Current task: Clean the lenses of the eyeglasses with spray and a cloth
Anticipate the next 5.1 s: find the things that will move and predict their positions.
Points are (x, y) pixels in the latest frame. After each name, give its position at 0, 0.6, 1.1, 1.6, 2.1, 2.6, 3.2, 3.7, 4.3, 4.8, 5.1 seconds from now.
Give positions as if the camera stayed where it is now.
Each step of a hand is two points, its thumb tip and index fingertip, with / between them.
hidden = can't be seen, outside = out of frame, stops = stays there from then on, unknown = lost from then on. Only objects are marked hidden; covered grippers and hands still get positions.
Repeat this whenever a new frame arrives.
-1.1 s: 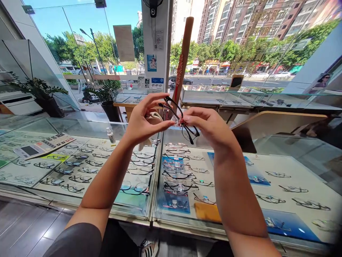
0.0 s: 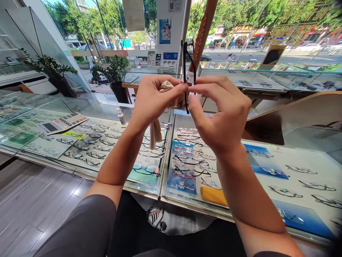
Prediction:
black-framed eyeglasses: (188, 75) (159, 124) (160, 129) (160, 127) (160, 124) stops
thin-rimmed eyeglasses with metal temples: hidden hidden hidden hidden (157, 133) (157, 129) (201, 81) (211, 73) (198, 87) (194, 84) (197, 88)
beige cleaning cloth: (158, 118) (136, 136) hidden hidden hidden hidden hidden hidden (172, 123) (165, 124) (165, 130)
left hand: (195, 83)/(182, 92) (153, 123)/(155, 124) (154, 130)/(154, 131) (154, 131)/(154, 132) (156, 129)/(158, 131) (156, 125)/(158, 123) (181, 100)/(194, 91) (192, 100)/(206, 87) (199, 90)/(191, 95) (194, 86)/(189, 94) (199, 91)/(194, 97)
right hand: (188, 100)/(185, 95) (224, 124)/(221, 124) (219, 128)/(214, 127) (215, 127)/(212, 126) (213, 125)/(215, 135) (213, 124)/(213, 134) (190, 100)/(195, 105) (198, 91)/(196, 103) (204, 90)/(198, 101) (253, 70)/(238, 83) (234, 76)/(281, 43)

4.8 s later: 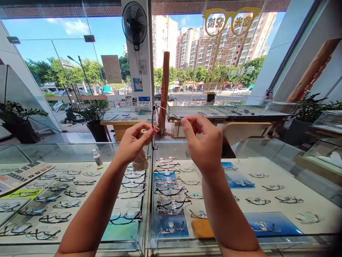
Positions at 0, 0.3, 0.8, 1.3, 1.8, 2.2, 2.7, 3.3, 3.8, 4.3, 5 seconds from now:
thin-rimmed eyeglasses with metal temples: (156, 127) (158, 129) (160, 129) (156, 124) (156, 125) (158, 124) (161, 128) (173, 139) (174, 146) (174, 144) (166, 129)
beige cleaning cloth: (141, 158) (141, 165) (140, 166) (141, 163) (139, 166) (139, 168) (94, 204) (49, 234) (68, 210) stops
small spray bottle: (98, 158) (98, 158) (98, 158) (98, 158) (98, 158) (98, 158) (98, 158) (98, 158) (97, 155) (108, 138) (132, 132)
left hand: (155, 129)/(155, 133) (160, 132)/(159, 135) (161, 132)/(158, 135) (153, 124)/(151, 129) (156, 129)/(154, 132) (156, 129)/(155, 133) (129, 131)/(129, 136) (104, 168)/(101, 172) (107, 154)/(99, 152) (118, 132)/(120, 134) (115, 111)/(137, 140)
right hand: (184, 120)/(181, 125) (176, 123)/(190, 108) (168, 127)/(178, 117) (179, 134)/(175, 127) (157, 140)/(156, 132) (152, 139)/(153, 131) (157, 138)/(154, 134) (170, 141)/(168, 142) (172, 147)/(171, 149) (171, 146)/(169, 146) (161, 134)/(158, 136)

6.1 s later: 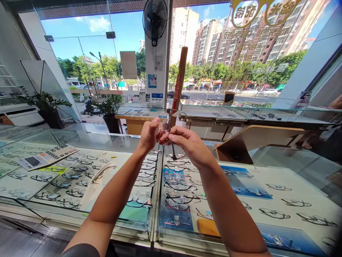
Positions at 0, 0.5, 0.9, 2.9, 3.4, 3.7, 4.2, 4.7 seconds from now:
thin-rimmed eyeglasses with metal temples: (173, 133) (183, 122) (185, 121) (179, 123) (178, 124) (178, 123) (178, 124) (181, 124)
beige cleaning cloth: (98, 183) (98, 183) (98, 183) (98, 183) (104, 182) (108, 176) (115, 165) (130, 147)
small spray bottle: (160, 130) (167, 133) (169, 132) (114, 146) stops
left hand: (161, 114)/(158, 135) (176, 126)/(163, 144) (176, 127)/(163, 146) (114, 149)/(108, 145) (120, 166)/(113, 162) unknown
right hand: (167, 135)/(167, 140) (180, 124)/(179, 128) (182, 122)/(180, 125) (175, 126)/(176, 130) (174, 127)/(176, 131) (174, 127)/(175, 131) (174, 127)/(174, 131) (176, 125)/(176, 129)

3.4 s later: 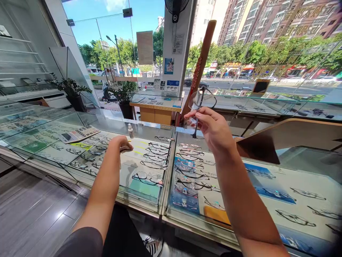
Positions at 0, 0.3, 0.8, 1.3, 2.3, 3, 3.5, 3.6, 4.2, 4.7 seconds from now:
thin-rimmed eyeglasses with metal temples: (198, 111) (199, 110) (198, 110) (202, 110) (202, 109) (207, 104) (211, 104) (210, 103) (205, 103) (205, 103)
beige cleaning cloth: (125, 158) (129, 153) (135, 145) (152, 128) (180, 138) (187, 134) (192, 133) (192, 132) (189, 132) (188, 131)
right hand: (194, 114)/(195, 118) (194, 114)/(194, 118) (193, 114)/(193, 118) (197, 112)/(196, 116) (196, 111)/(192, 113) (203, 108)/(197, 111) (209, 105)/(204, 108) (207, 107)/(202, 110) (203, 110)/(199, 112) (206, 109)/(201, 111)

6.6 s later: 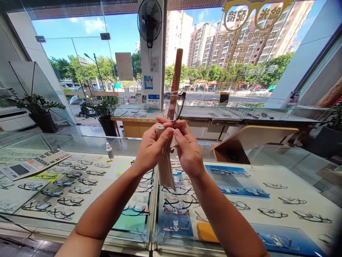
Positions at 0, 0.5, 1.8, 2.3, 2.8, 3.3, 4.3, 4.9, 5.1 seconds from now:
beige cleaning cloth: (166, 158) (168, 157) (164, 156) (161, 153) stops
left hand: (173, 128)/(173, 127) (176, 132)/(177, 125) (168, 129)/(171, 133) (174, 138)/(176, 128) (175, 134)/(172, 128) (174, 131)/(169, 135) (169, 132)/(173, 136) (173, 141)/(176, 133) (173, 139)/(176, 131)
right hand: (174, 129)/(169, 128) (178, 126)/(172, 127) (172, 129)/(162, 118) (174, 127)/(165, 120) (171, 129)/(160, 121) (169, 133)/(158, 122) (172, 133)/(160, 123) stops

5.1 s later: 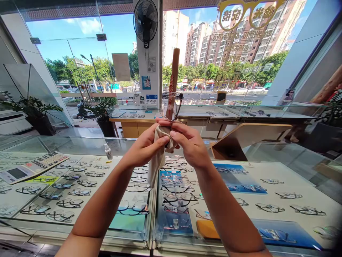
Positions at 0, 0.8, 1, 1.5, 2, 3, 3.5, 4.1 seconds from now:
thin-rimmed eyeglasses with metal temples: (173, 117) (173, 117) (172, 117) (169, 118) (172, 117) (175, 119) (173, 124) (163, 134)
beige cleaning cloth: (159, 153) (157, 154) (158, 155) (163, 158) (159, 152) (158, 153) (155, 149) (155, 147)
left hand: (169, 138)/(172, 130) (171, 133)/(168, 132) (171, 130)/(168, 131) (165, 126)/(164, 133) (172, 133)/(170, 132) (173, 134)/(174, 127) (156, 119)/(161, 128) (153, 118)/(157, 128)
right hand: (170, 132)/(158, 123) (169, 130)/(157, 122) (169, 130)/(156, 121) (164, 135)/(152, 121) (170, 127)/(157, 118) (172, 123)/(167, 128) (173, 124)/(169, 129) (162, 135)/(161, 142)

